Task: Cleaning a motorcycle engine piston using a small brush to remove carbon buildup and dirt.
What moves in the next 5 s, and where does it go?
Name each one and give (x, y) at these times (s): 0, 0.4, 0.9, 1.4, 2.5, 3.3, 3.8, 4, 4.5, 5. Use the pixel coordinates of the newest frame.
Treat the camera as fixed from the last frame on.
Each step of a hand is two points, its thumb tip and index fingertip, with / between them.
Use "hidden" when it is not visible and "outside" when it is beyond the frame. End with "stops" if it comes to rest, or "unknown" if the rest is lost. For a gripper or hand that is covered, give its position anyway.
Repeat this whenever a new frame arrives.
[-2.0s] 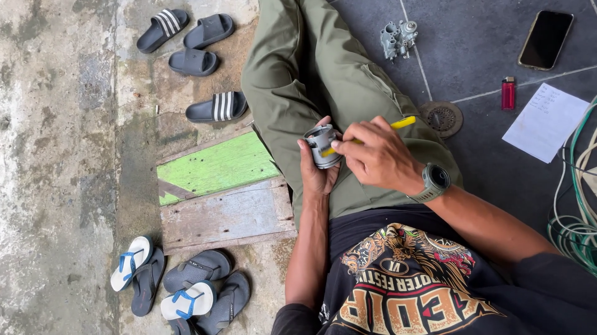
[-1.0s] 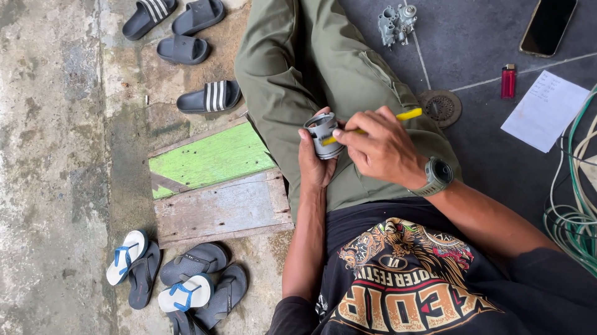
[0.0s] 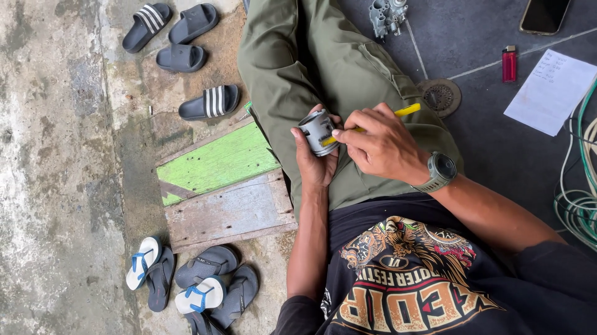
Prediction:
silver metal piston: (319, 132) (320, 132) (320, 133) (318, 135) (317, 137) (314, 137) stops
small yellow-handled brush: (368, 126) (372, 125) (369, 124) (362, 122) (359, 126) (357, 127) (357, 132) (356, 126) stops
left hand: (292, 131)/(319, 105) (293, 131)/(320, 105) (294, 131)/(320, 106) (289, 135)/(317, 108) (289, 136)/(316, 109) (285, 136)/(314, 109) (280, 138)/(309, 109) (285, 137)/(314, 110) (281, 137)/(310, 110) (280, 138)/(310, 111)
right hand: (347, 135)/(342, 140) (351, 136)/(346, 141) (348, 134)/(341, 139) (341, 133)/(334, 137) (340, 134)/(331, 138) (338, 135)/(330, 141) (338, 140)/(331, 145) (337, 134)/(328, 139) (337, 139)/(330, 145) (335, 138)/(325, 143)

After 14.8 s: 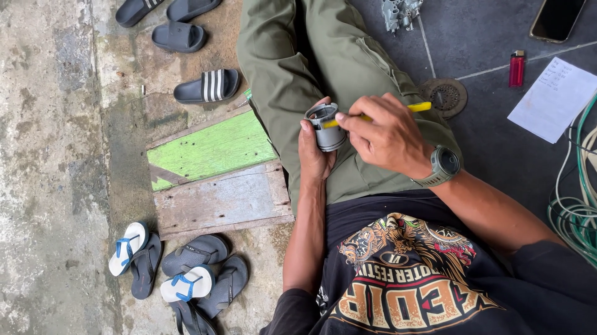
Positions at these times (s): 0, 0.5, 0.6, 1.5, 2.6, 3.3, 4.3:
silver metal piston: (326, 128) (318, 129) (321, 129) (328, 133) (344, 94) (331, 39) (360, 71)
small yellow-handled brush: (374, 116) (384, 101) (382, 102) (386, 103) (449, 32) outside outside
left hand: (300, 122)/(323, 100) (286, 125)/(322, 99) (291, 123)/(324, 99) (296, 125)/(332, 102) (297, 95)/(345, 44) (272, 30)/outside (306, 65)/outside
right hand: (352, 121)/(345, 127) (362, 108)/(353, 107) (362, 108)/(354, 109) (366, 114)/(356, 117) (412, 53)/(400, 58) outside (453, 17)/(435, 22)

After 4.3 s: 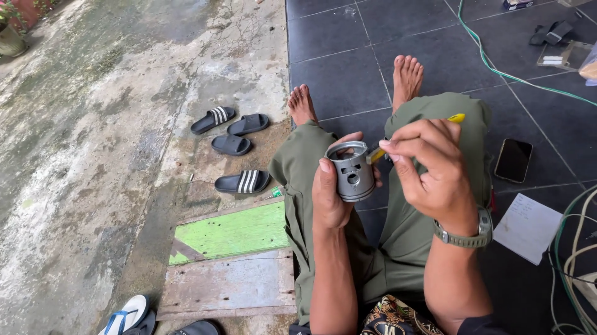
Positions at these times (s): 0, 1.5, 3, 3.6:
left hand: (320, 163)/(357, 137) (322, 161)/(345, 133) (332, 158)/(341, 131) (322, 156)/(337, 132)
right hand: (393, 148)/(385, 150) (386, 152)/(375, 152) (392, 148)/(380, 149) (385, 152)/(372, 152)

